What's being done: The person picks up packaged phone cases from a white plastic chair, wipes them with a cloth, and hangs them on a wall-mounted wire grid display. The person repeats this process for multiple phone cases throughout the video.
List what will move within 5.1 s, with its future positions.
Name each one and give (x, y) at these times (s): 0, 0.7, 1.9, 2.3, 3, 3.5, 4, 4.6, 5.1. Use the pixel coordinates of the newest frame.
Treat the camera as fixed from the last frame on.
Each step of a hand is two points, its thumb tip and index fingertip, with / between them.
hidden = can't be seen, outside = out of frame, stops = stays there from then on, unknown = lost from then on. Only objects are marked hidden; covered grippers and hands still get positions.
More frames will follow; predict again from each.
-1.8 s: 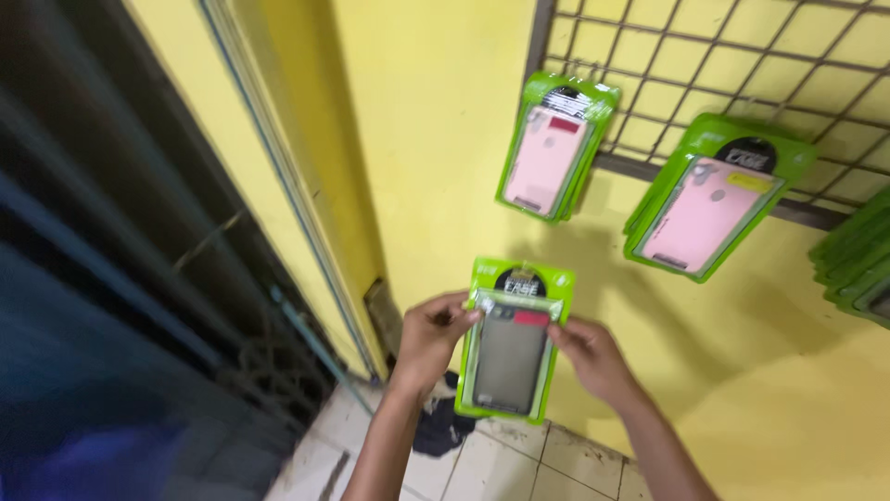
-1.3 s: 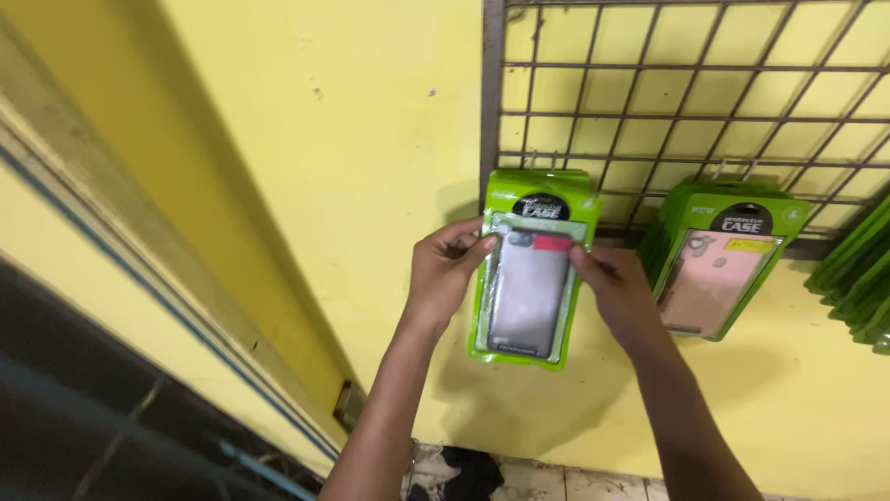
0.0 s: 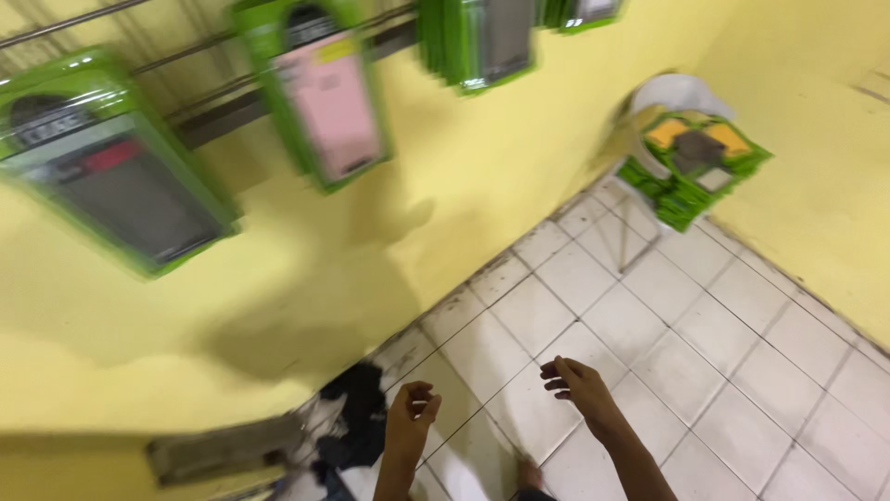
orange phone case in green package: (666, 134) (666, 134) (666, 134) (666, 134) (676, 122) (806, 133) (743, 81) (774, 106) (777, 114)
dark gray wiping cloth: (697, 150) (697, 150) (697, 150) (697, 149) (800, 121) (784, 55) (788, 96) (787, 64) (780, 51)
left hand: (438, 400)/(431, 389) (720, 283)/(711, 279) (727, 118)/(716, 114) (710, 131)/(695, 121) (700, 104)/(676, 90) (818, 69)/(789, 72) (773, 54)/(782, 35) (810, 46)/(787, 47) (798, 59)/(791, 56)
right hand: (559, 359)/(544, 370) outside/(863, 348) (740, 122)/(739, 108) (730, 125)/(726, 109) (824, 81)/(807, 91) (845, 27)/outside (875, 71)/(847, 51) (846, 32)/(823, 23) (842, 36)/(824, 12)

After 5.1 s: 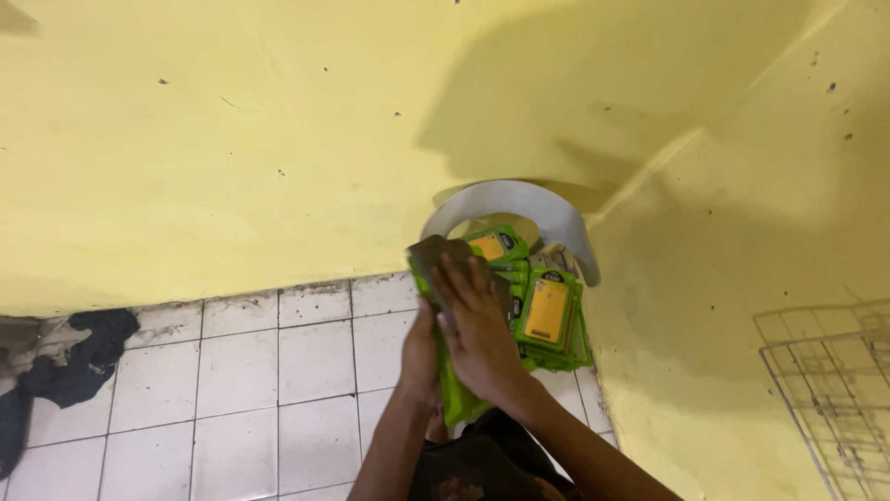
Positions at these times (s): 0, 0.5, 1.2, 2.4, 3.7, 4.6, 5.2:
orange phone case in green package: (452, 345) (423, 320) (456, 353) outside outside outside outside
dark gray wiping cloth: (452, 276) (495, 374) (501, 293) hidden hidden hidden hidden
left hand: (422, 306)/(454, 290) (387, 294)/(425, 285) (426, 326)/(456, 326) outside/(128, 498) outside outside outside
right hand: (436, 317)/(427, 269) (500, 344)/(497, 336) (498, 318)/(500, 288) outside/(187, 485) outside outside outside

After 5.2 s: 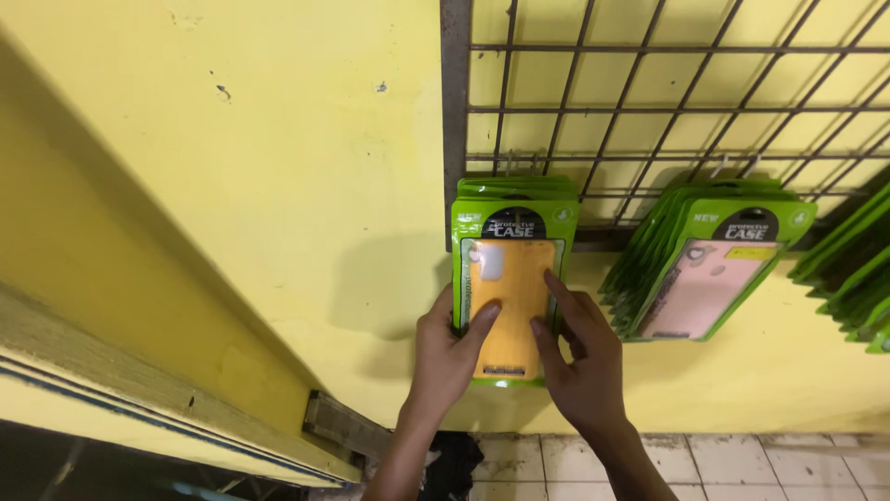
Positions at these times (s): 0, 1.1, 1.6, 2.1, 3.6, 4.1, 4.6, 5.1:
left hand: (496, 305)/(491, 289) (711, 488)/(708, 486) outside outside outside outside outside outside
right hand: (535, 326)/(548, 269) outside outside outside outside outside outside outside

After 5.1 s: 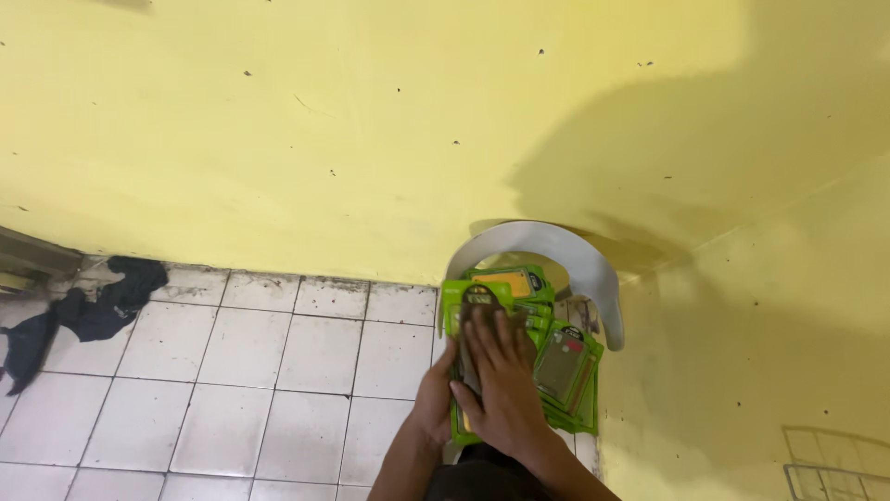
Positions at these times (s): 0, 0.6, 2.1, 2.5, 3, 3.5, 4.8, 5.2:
orange phone case in green package: (470, 362) (448, 311) (465, 351) (464, 316) (526, 369) (473, 406) (453, 434) (281, 465)
dark gray wiping cloth: (480, 334) (520, 349) (475, 272) (469, 323) (528, 302) (513, 411) (523, 344) (523, 344)
left hand: (450, 339)/(487, 331) (423, 302)/(448, 290) (441, 309)/(478, 289) (426, 286)/(484, 265) (508, 342)/(534, 315) (467, 375)/(477, 366) (434, 405)/(432, 400) (217, 468)/(221, 450)
right hand: (453, 377)/(470, 316) (551, 336)/(536, 335) (463, 326)/(460, 279) (463, 403)/(451, 346) (532, 352)/(524, 310) (520, 431)/(509, 394) (477, 385)/(477, 383) (272, 455)/(282, 462)

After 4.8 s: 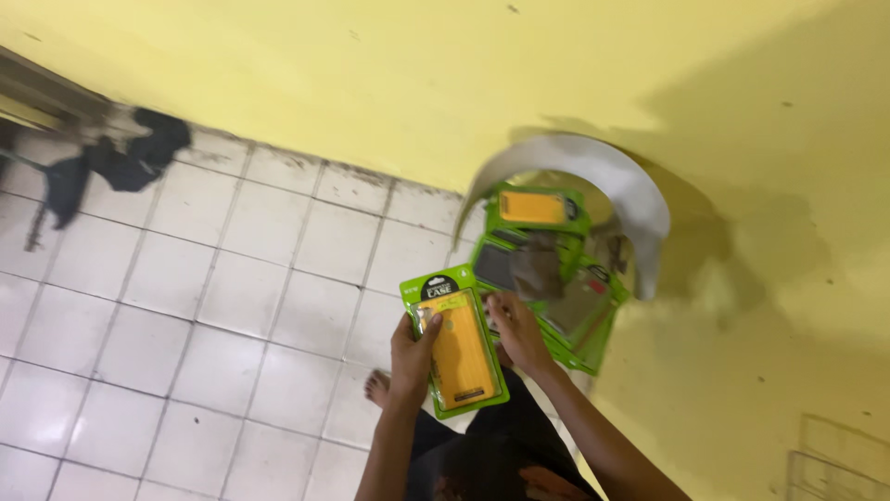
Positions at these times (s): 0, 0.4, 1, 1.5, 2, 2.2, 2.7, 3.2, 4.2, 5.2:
orange phone case in green package: (455, 344) (272, 348) (6, 305) outside outside outside outside outside hidden hidden
left hand: (440, 316)/(438, 310) (211, 342)/(217, 325) outside outside outside outside outside outside (154, 286)/(183, 293) (521, 236)/(533, 206)
right hand: (489, 303)/(488, 299) (269, 337)/(280, 343) outside outside outside outside outside outside (138, 445)/(172, 421) (543, 326)/(538, 321)

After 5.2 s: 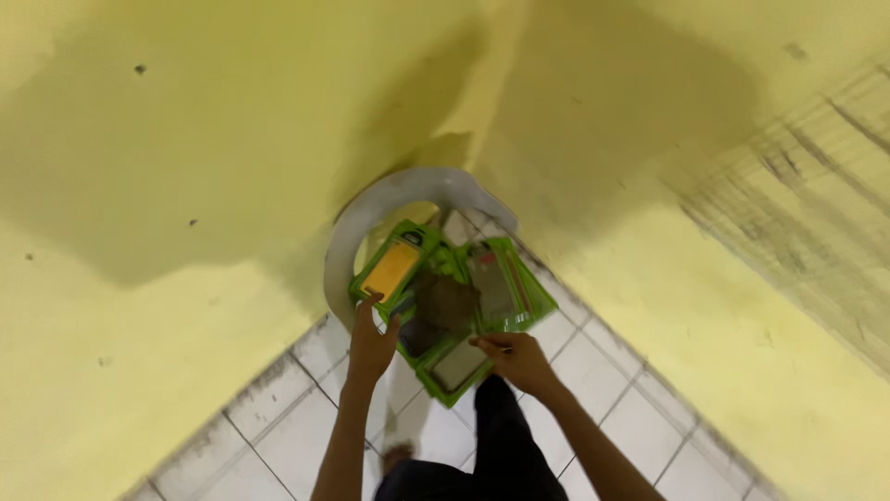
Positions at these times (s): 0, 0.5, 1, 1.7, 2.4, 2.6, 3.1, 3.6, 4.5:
orange phone case in green package: (392, 267) (387, 248) (391, 251) (377, 274) (412, 292) (369, 276) (401, 301) (351, 267) (387, 278)
dark gray wiping cloth: (445, 305) (430, 283) (433, 286) (438, 282) (389, 282) (375, 321) (346, 227) (377, 305) (430, 260)
left hand: (398, 309)/(379, 285) (391, 275)/(360, 248) (390, 278)/(362, 249) (378, 307)/(367, 284) (390, 324)/(406, 297) (345, 312)/(374, 281) (367, 309)/(391, 277) (289, 331)/(316, 263) (389, 318)/(356, 282)
right hand: (484, 338)/(480, 334) (444, 293)/(437, 255) (442, 287)/(434, 260) (453, 285)/(447, 273) (394, 321)/(365, 257) (388, 332)/(357, 288) (360, 255)/(338, 211) (395, 354)/(365, 281) (415, 303)/(407, 241)

